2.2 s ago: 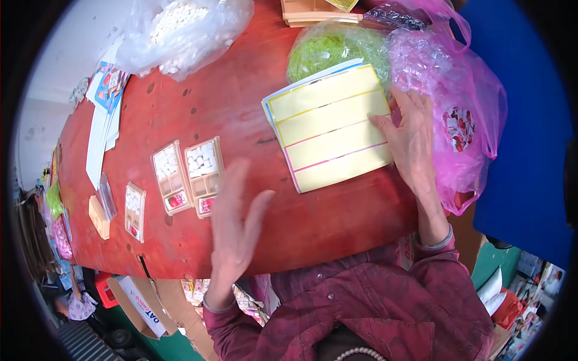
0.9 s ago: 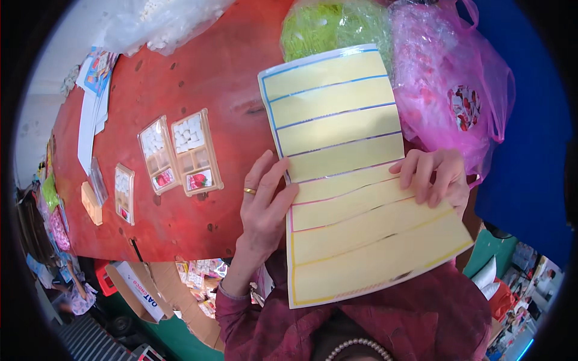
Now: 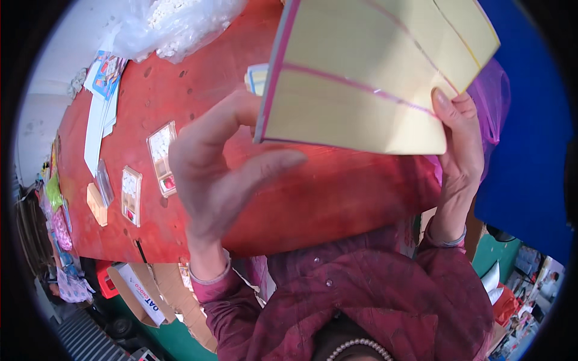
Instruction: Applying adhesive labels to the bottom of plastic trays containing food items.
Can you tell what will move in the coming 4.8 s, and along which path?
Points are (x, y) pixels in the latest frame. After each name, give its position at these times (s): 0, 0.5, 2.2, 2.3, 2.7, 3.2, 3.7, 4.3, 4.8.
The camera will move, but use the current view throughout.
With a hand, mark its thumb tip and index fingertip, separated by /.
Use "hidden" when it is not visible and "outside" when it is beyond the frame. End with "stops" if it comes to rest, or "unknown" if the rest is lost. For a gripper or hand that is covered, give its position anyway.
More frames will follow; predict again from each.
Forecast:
empty yellow label backing sheet: (361, 86) (385, 41) (350, 139) (349, 138) (334, 151) (337, 171) (388, 228) hidden hidden
left hand: (286, 142)/(277, 121) (322, 34)/(319, 27) (277, 164)/(285, 162) (276, 165)/(283, 163) (282, 168)/(280, 178) (290, 180)/(260, 143) (343, 217)/(353, 203) (295, 72)/(304, 71) outside
right hand: (435, 97)/(424, 77) (462, 51)/(449, 33) (414, 97)/(413, 68) (408, 102)/(416, 71) (376, 150)/(375, 120) (389, 170)/(382, 158) (418, 231)/(410, 228) (384, 209)/(382, 207) (379, 202)/(379, 196)

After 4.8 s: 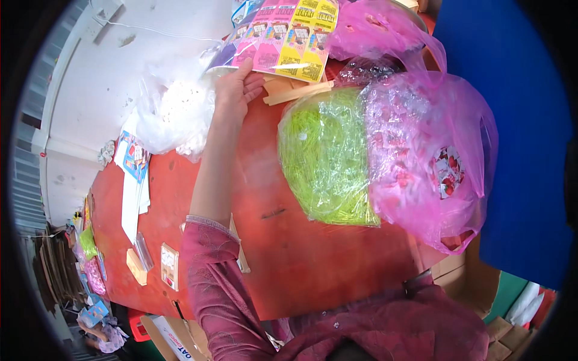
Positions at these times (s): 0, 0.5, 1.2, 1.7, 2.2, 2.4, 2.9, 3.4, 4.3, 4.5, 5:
multicolored label sheet: (278, 34) (257, 29) (356, 227) (350, 233) (348, 249) (346, 252) (303, 218) (309, 222) (283, 247) (263, 267) (255, 266)
left hand: (250, 60)/(252, 67) (199, 42)/(206, 29) (287, 265)/(292, 254) (279, 267)/(281, 253) (292, 165)/(290, 158) (290, 173)/(294, 176) (217, 203)/(220, 208) (221, 212)/(222, 216) (226, 255)/(215, 250) (233, 265)/(222, 265) (245, 272)/(228, 267)
right hand: (397, 256)/(396, 250) (384, 248)/(385, 239) (456, 235)/(458, 225) (448, 191)/(450, 166) (460, 191)/(442, 130) (474, 149)/(454, 95) (428, 181)/(432, 157) (409, 186)/(419, 154) (430, 201)/(436, 180) (382, 241)/(394, 189) (326, 257)/(305, 218)

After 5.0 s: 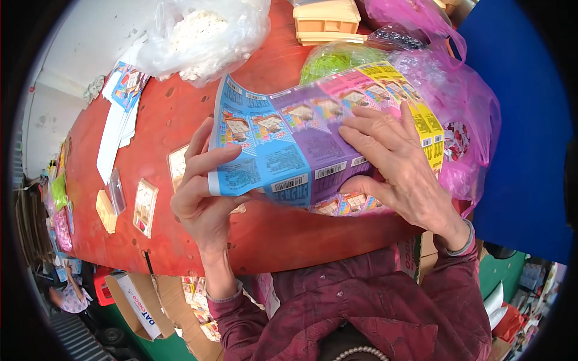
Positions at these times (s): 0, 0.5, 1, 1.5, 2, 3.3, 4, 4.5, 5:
multicolored label sheet: (325, 144) (323, 164) (281, 167) (279, 164) (386, 120) (351, 161) (328, 176) (296, 183) (305, 182)
left hand: (259, 194)/(240, 183) (225, 182)/(211, 180) (157, 175)/(142, 158) (171, 176)/(158, 166) (209, 177)/(201, 170) (276, 182)/(277, 172) (293, 178)/(302, 162) (278, 205)/(299, 196) (279, 212)/(254, 194)
right hand: (354, 187)/(346, 134) (356, 172)/(360, 157) (346, 157)/(351, 140) (319, 144)/(331, 132) (281, 170)/(278, 163) (434, 104)/(426, 96) (366, 257)/(360, 250) (311, 184)/(296, 172) (278, 149)/(278, 142)

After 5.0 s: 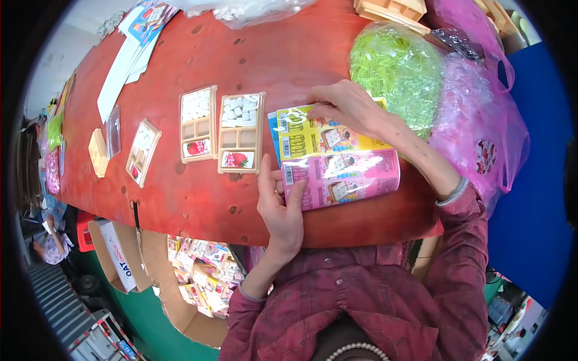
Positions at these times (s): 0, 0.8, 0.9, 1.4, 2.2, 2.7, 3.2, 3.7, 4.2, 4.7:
multicolored label sheet: (336, 155) (326, 162) (326, 163) (333, 184) (335, 212) (337, 216) (343, 200) (337, 181) (333, 182) (331, 179)
left hand: (300, 182)/(276, 156) (289, 187)/(268, 168) (289, 185)/(268, 167) (293, 191)/(274, 169) (290, 195)/(281, 174) (295, 194)/(289, 175) (299, 206)/(300, 193) (295, 197)/(275, 173) (345, 218)/(324, 168) (339, 216)/(320, 169)
right hand: (314, 112)/(313, 105) (298, 117)/(309, 108) (298, 118)/(308, 108) (314, 137)/(324, 131) (324, 172)/(334, 169) (326, 169)/(327, 165) (333, 146)/(335, 150) (331, 126)/(331, 128) (332, 129)/(332, 122) (326, 199)/(327, 147)

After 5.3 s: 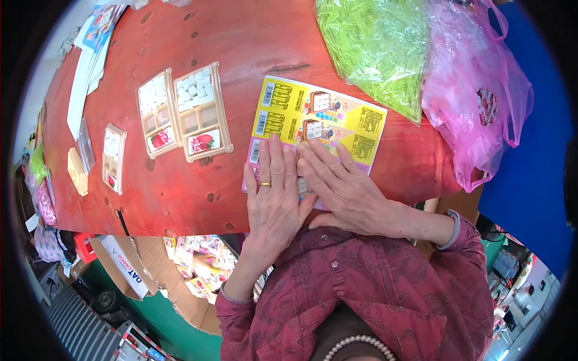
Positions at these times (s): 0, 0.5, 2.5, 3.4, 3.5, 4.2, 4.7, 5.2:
multicolored label sheet: (314, 143) (314, 143) (355, 132) (363, 105) (364, 105) (367, 97) (369, 103) (369, 101)
left hand: (316, 192)/(284, 148) (314, 199)/(280, 150) (277, 169)/(288, 152) (302, 161)/(314, 143) (303, 162)/(315, 144) (319, 161)/(326, 157) (328, 166)/(331, 162) (327, 163)/(330, 160)
right hand: (312, 227)/(302, 162) (317, 222)/(312, 157) (426, 103)/(415, 99) (328, 167)/(326, 129) (328, 167)/(326, 129) (336, 167)/(324, 147) (353, 170)/(340, 150) (340, 165)/(337, 154)

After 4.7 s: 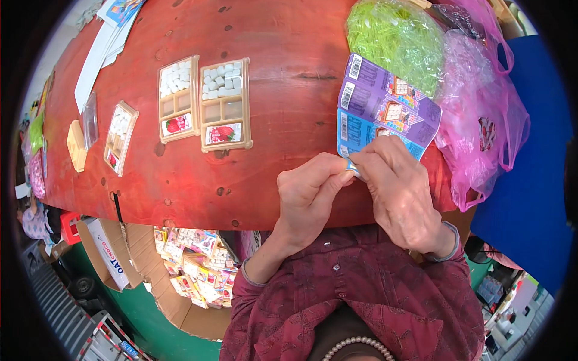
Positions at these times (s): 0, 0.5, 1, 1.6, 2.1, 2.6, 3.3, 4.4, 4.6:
multicolored label sheet: (387, 119) (388, 117) (389, 117) (391, 119) (362, 129) (379, 37) (404, 31) stops
blue adhesive label strip: hidden hidden (357, 154) (384, 153) (501, 177) (494, 187) (468, 161) (307, 169) (297, 177)
beige plastic tray of white candies: (225, 105) (225, 105) (225, 105) (225, 105) (225, 105) (225, 105) (227, 108) (289, 141) (289, 141)
left hand: (346, 171)/(348, 168) (345, 169)/(348, 167) (339, 170)/(343, 166) (340, 172)/(343, 168) (274, 187)/(271, 183) (167, 35)/outside (246, 101)/(219, 72) (287, 174)/(276, 139) (267, 179)/(258, 156)
right hand: (369, 177)/(361, 157) (359, 171)/(357, 160) (369, 153)/(372, 156) (374, 149)/(374, 154) (531, 171)/(528, 152) (526, 188)/(525, 167) (508, 158)/(505, 134) (338, 190)/(343, 134) (337, 183)/(335, 167)

